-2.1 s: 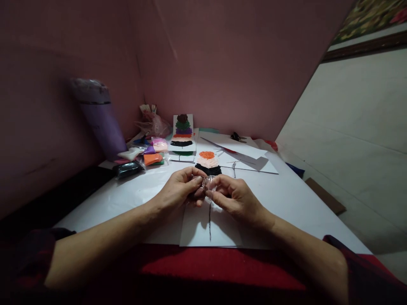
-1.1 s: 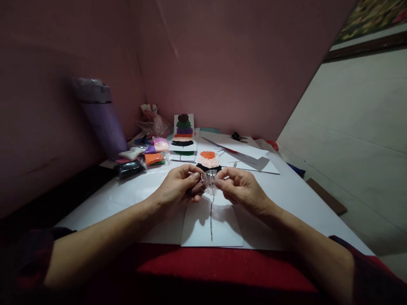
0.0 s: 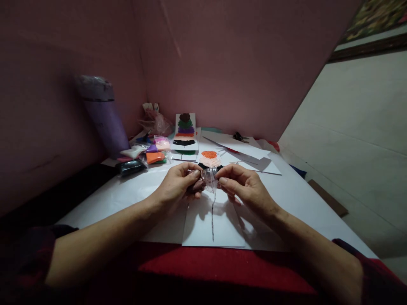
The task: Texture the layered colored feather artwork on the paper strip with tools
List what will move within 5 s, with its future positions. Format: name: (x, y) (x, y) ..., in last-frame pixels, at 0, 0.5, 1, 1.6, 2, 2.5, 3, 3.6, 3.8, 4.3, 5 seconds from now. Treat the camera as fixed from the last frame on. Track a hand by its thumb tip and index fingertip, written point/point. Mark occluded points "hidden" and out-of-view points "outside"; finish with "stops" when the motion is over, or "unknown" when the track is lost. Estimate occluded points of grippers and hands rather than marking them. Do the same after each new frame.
clear bag of brown clay: (201, 183) (201, 181) (201, 183) (203, 183) (200, 179) (145, 136) (152, 145) (148, 145) (150, 147) (162, 145) (193, 166)
left hand: (208, 170)/(202, 173) (208, 168)/(200, 171) (212, 171)/(203, 173) (207, 170)/(202, 172) (201, 169)/(198, 169) (143, 131)/(146, 128) (152, 138)/(155, 133) (150, 144)/(145, 144) (151, 148)/(150, 147) (164, 141)/(161, 141) (194, 163)/(191, 159)
right hand: (219, 181)/(218, 180) (219, 178)/(220, 176) (212, 185)/(209, 182) (219, 172)/(223, 178) (223, 166)/(225, 177) (220, 174)/(229, 178) (227, 159)/(228, 175) (231, 158)/(227, 171) (227, 165)/(219, 168) (235, 159)/(241, 173) (234, 153)/(232, 177)

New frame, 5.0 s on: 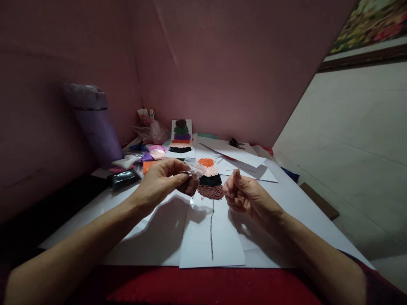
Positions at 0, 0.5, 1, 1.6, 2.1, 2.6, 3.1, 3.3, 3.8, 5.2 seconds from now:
clear bag of brown clay: (191, 180) (203, 193) (203, 196) (198, 212) (201, 207) (201, 203) (199, 200) (200, 204) (203, 206) (146, 187)
left hand: (192, 176)/(189, 172) (204, 188)/(198, 182) (207, 194)/(199, 190) (207, 197)/(206, 198) (214, 201)/(210, 205) (211, 201)/(204, 207) (210, 189)/(203, 199) (212, 191)/(208, 194) (209, 195)/(206, 197) (191, 179)/(194, 177)
right hand: (233, 167)/(231, 191) (220, 179)/(221, 186) (220, 184)/(222, 193) (217, 203)/(208, 196) (219, 203)/(209, 193) (218, 209)/(219, 208) (214, 191)/(217, 190) (215, 190)/(219, 197) (214, 193)/(219, 200) (233, 171)/(228, 179)

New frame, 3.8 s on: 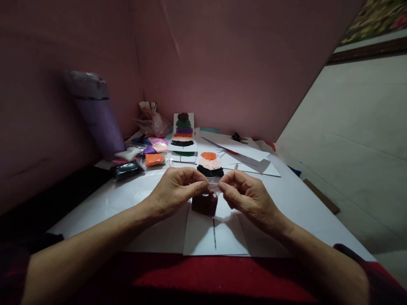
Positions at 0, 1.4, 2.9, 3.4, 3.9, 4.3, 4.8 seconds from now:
clear bag of brown clay: (205, 198) (149, 178) stops
fork with striped white handle: (238, 169) (238, 169) (238, 169) (243, 176) (251, 140) (250, 146) (250, 149)
left hand: (213, 186)/(210, 188) (194, 171)/(198, 168) (202, 152)/(198, 152) (203, 164)/(200, 163) (209, 181)/(209, 180) (212, 184)/(215, 184) (212, 183)/(216, 185)
right hand: (218, 184)/(222, 191) (237, 162)/(232, 170) unknown

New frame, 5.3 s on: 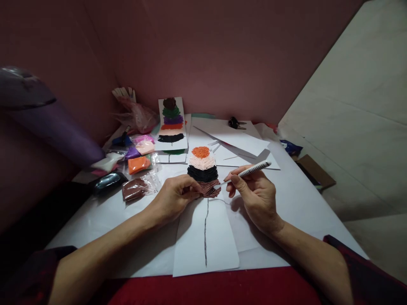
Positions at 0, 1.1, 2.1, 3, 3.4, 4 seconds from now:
fork with striped white handle: (238, 176) (242, 172) (237, 176) (212, 220) (206, 207) (171, 174)
left hand: (199, 192)/(201, 194) (190, 194)/(200, 197) (182, 189)/(196, 197) (183, 185)/(193, 192) (210, 195)/(212, 205) (182, 171)/(179, 181)
right hand: (231, 174)/(233, 175) (233, 170)/(236, 172) (232, 171)/(233, 173) (208, 205)/(212, 208) (204, 215)/(210, 232) (204, 212)/(214, 229)

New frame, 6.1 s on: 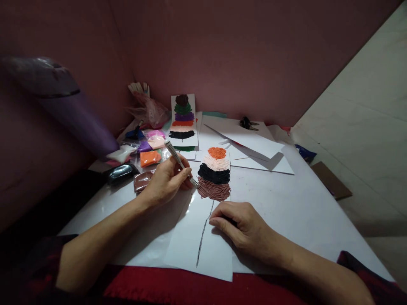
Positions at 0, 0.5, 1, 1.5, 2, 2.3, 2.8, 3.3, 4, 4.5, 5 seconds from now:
fork with striped white handle: (184, 169) (184, 168) (185, 169) (184, 170) (188, 173) (187, 172) (183, 168) (183, 168) (180, 176) (182, 177) (179, 173)
left hand: (193, 168)/(189, 168) (193, 170)/(188, 168) (189, 172)/(190, 170) (195, 171)/(191, 169) (199, 173)/(194, 172) (197, 172)/(192, 172) (193, 168)/(189, 168) (189, 168)/(187, 167) (191, 174)/(187, 175) (191, 177)/(188, 177) (187, 173)/(186, 174)

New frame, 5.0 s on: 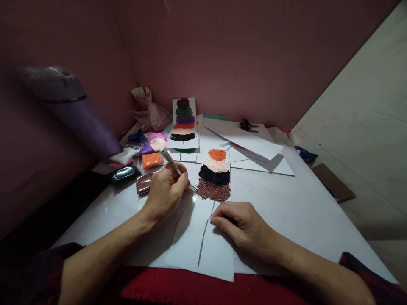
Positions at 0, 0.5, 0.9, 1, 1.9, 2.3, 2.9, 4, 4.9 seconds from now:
fork with striped white handle: (181, 175) (177, 171) (182, 177) (184, 178) (218, 228) (268, 185) (249, 193) (245, 191) (251, 193)
left hand: (189, 174)/(187, 175) (183, 169)/(181, 168) (191, 175)/(189, 175) (194, 176)/(190, 176) (219, 230)/(225, 225) (212, 257)/(219, 242) (232, 264)/(233, 246) (230, 257)/(229, 251) (231, 254)/(228, 250)
right hand: (213, 218)/(214, 229) (214, 218)/(215, 229) (214, 219)/(215, 230) (213, 219)/(215, 230) (227, 210)/(216, 213) (233, 187)/(232, 191) (223, 194)/(224, 200) stops

